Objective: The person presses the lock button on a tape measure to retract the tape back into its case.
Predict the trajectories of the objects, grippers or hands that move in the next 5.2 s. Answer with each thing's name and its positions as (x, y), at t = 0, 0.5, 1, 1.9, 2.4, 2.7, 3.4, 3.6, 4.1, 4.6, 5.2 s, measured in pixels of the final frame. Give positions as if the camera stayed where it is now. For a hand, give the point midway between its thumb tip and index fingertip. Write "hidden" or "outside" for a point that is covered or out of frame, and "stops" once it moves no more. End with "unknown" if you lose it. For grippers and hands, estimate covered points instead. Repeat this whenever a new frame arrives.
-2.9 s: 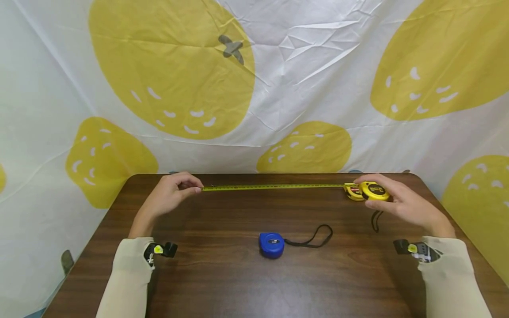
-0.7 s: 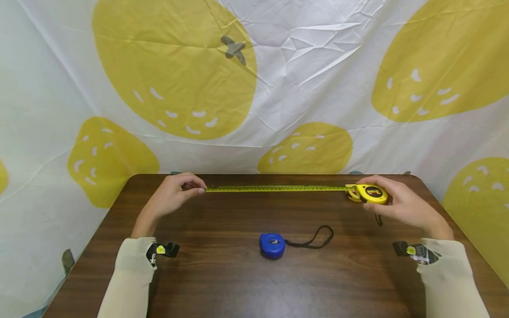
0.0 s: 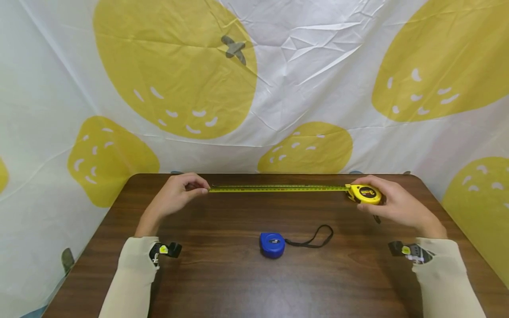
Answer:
yellow tape measure with black strap: (366, 193) (362, 195) (358, 196) (350, 199) (345, 201) (343, 202) (336, 206) (335, 207) (332, 209) (328, 211) (324, 212)
left hand: (213, 188) (217, 189) (221, 191) (226, 192) (227, 193) (228, 193) (232, 196) (234, 197) (237, 198) (240, 200) (244, 202)
right hand: (351, 193) (347, 194) (344, 196) (337, 200) (332, 202) (330, 203) (325, 207) (324, 207) (321, 209) (318, 212) (314, 213)

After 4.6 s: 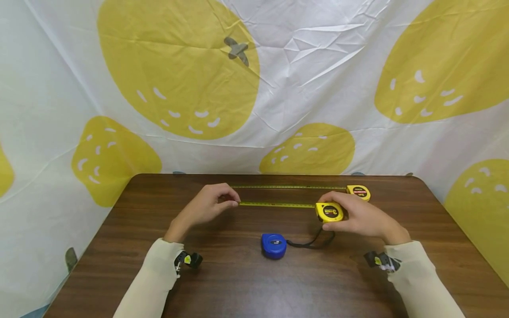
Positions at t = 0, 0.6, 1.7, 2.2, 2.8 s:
yellow tape measure with black strap: (330, 212) (326, 214) (319, 217) (316, 218) (310, 221)
left hand: (242, 201) (246, 202) (251, 205) (253, 206) (258, 209)
right hand: (319, 213) (316, 215) (309, 218) (306, 219) (301, 221)

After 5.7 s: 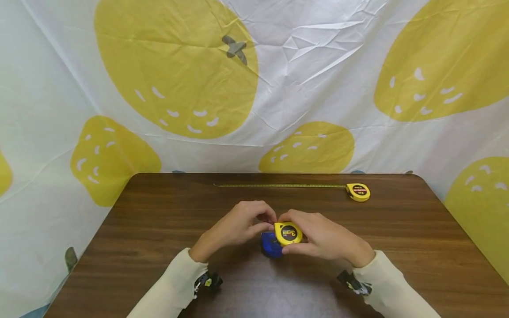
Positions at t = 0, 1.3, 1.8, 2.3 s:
yellow tape measure with black strap: (289, 233) (303, 252) (305, 247) (305, 246)
left hand: (277, 221) (263, 210) (250, 198) (235, 184)
right hand: (281, 233) (299, 253) (299, 246) (302, 227)

